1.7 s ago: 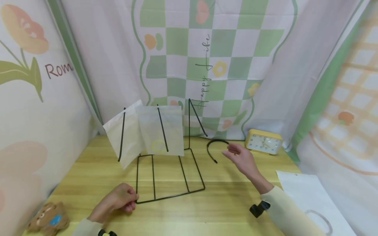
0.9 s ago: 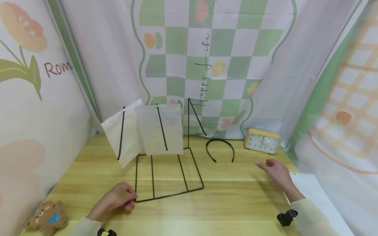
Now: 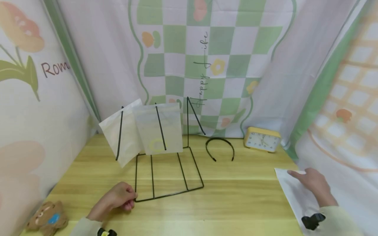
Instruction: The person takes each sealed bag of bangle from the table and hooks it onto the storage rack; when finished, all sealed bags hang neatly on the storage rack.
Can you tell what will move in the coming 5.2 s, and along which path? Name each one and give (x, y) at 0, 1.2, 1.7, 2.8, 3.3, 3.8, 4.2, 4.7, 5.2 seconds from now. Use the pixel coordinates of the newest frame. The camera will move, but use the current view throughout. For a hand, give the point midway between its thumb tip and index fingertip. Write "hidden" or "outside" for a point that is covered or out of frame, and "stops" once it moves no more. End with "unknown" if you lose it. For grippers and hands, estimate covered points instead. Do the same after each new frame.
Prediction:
sealed white bag with dark bangle: (302, 200) hidden (301, 201) (298, 202) (290, 199) (277, 191) (265, 185) (245, 171) (234, 166)

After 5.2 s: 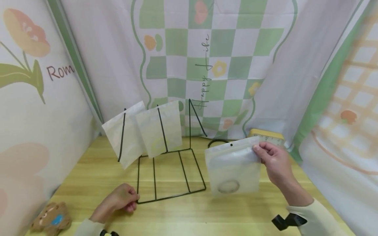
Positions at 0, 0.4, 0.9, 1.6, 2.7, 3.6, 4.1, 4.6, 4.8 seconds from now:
sealed white bag with dark bangle: (233, 167) (221, 166) (212, 163) (209, 159) (203, 152) (197, 144) (196, 139) (194, 136) (194, 134)
right hand: (261, 149) (250, 145) (243, 141) (238, 136) (231, 131) (223, 122) (221, 119) (220, 116) (219, 114)

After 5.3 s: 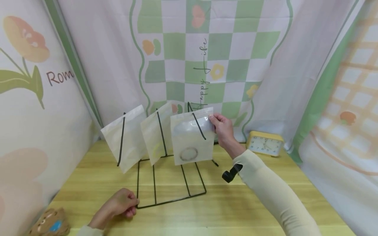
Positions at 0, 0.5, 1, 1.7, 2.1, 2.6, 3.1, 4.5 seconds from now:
sealed white bag with dark bangle: (193, 136) (193, 133) (192, 132) (192, 128) stops
right hand: (217, 116) (216, 113) (215, 111) (214, 107) (214, 107) (214, 107) (212, 107) (235, 129)

